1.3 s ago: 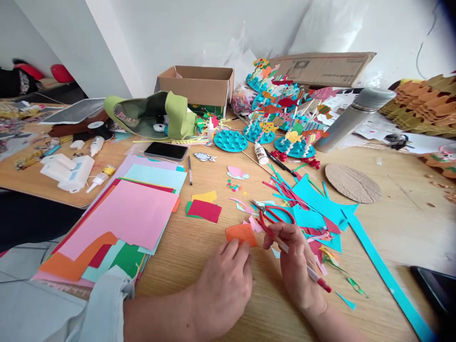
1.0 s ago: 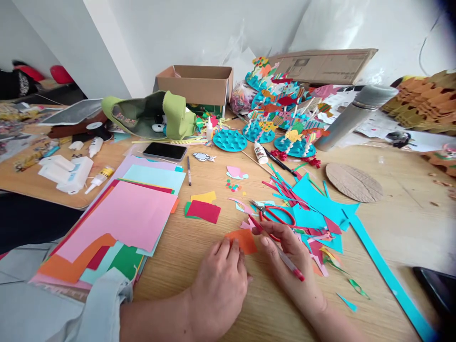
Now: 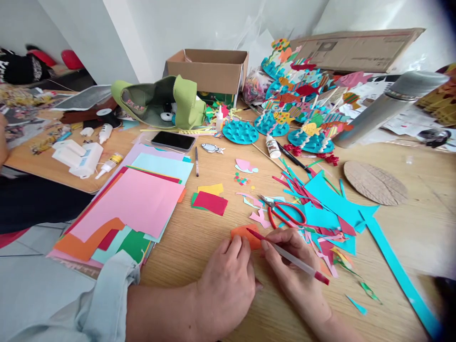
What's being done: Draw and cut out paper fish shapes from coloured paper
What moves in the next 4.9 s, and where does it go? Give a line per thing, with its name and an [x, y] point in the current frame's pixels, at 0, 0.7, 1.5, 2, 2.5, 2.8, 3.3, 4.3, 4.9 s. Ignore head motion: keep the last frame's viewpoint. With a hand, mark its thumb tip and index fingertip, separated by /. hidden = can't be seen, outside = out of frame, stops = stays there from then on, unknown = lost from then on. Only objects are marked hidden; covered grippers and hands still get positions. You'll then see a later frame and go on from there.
red pen with translucent barrel: [288, 256] [277, 254] stops
left hand: [261, 281]/[250, 251] [263, 284]/[252, 249] [256, 273]/[253, 247] stops
right hand: [263, 241]/[269, 245] [258, 242]/[262, 250] [256, 242]/[260, 248] [254, 242]/[259, 249] [255, 242]/[259, 248] stops

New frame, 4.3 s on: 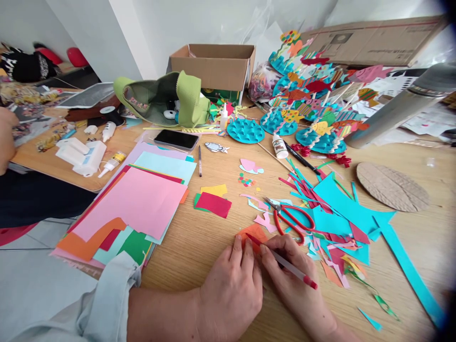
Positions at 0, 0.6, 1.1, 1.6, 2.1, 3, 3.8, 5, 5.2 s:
red pen with translucent barrel: [281, 260] [282, 260] [284, 260] [284, 261] [284, 260] [286, 254] [290, 250] [286, 248] [287, 248]
right hand: [261, 247]/[266, 255] [263, 246]/[267, 255] [265, 245]/[268, 255] [265, 246]/[268, 255] [266, 245]/[270, 256] [268, 244]/[267, 243] [267, 239]/[270, 246] stops

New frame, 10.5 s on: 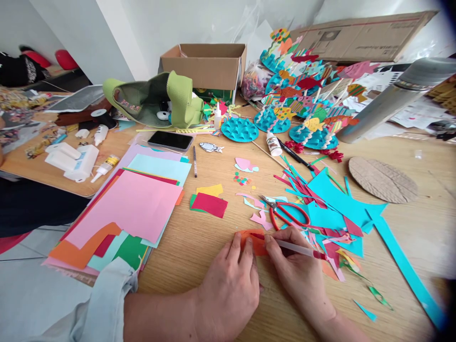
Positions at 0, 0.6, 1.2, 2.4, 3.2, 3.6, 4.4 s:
red pen with translucent barrel: [289, 245] [290, 245] [301, 251] [324, 261] [331, 253] [323, 248] [280, 258]
small orange paper piece: [253, 242] [253, 242] [254, 242] [253, 243] [255, 246] [244, 253] [248, 267]
left hand: [261, 281]/[254, 252] [262, 281]/[254, 250] [262, 280]/[254, 251] [251, 251]/[251, 234] [241, 238]/[253, 237] [229, 263]/[229, 263] [230, 283]/[249, 273]
right hand: [266, 234]/[269, 241] [267, 232]/[272, 243] [276, 236]/[281, 245] [301, 239]/[285, 231] [298, 232]/[290, 233] [287, 235]/[277, 232] [267, 249]/[253, 242]

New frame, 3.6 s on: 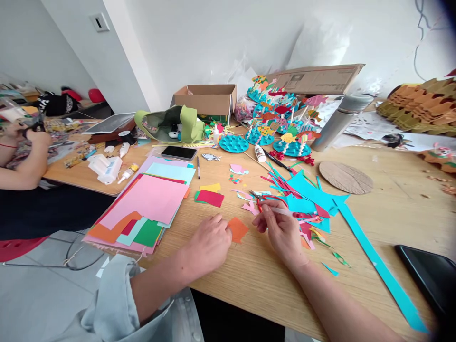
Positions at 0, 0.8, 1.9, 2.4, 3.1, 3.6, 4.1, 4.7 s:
red pen with translucent barrel: [286, 213] [260, 224] [262, 220] [273, 217] [275, 231] [273, 235] stops
left hand: [225, 236]/[226, 238] [226, 246]/[240, 241] [251, 262]/[245, 238] [248, 257]/[249, 239] [241, 249]/[251, 232] [239, 251]/[247, 237] stops
right hand: [263, 206]/[258, 208] [251, 219]/[241, 215] [253, 216]/[246, 211] [258, 208]/[257, 214] [259, 223]/[262, 229] [258, 226]/[261, 235] stops

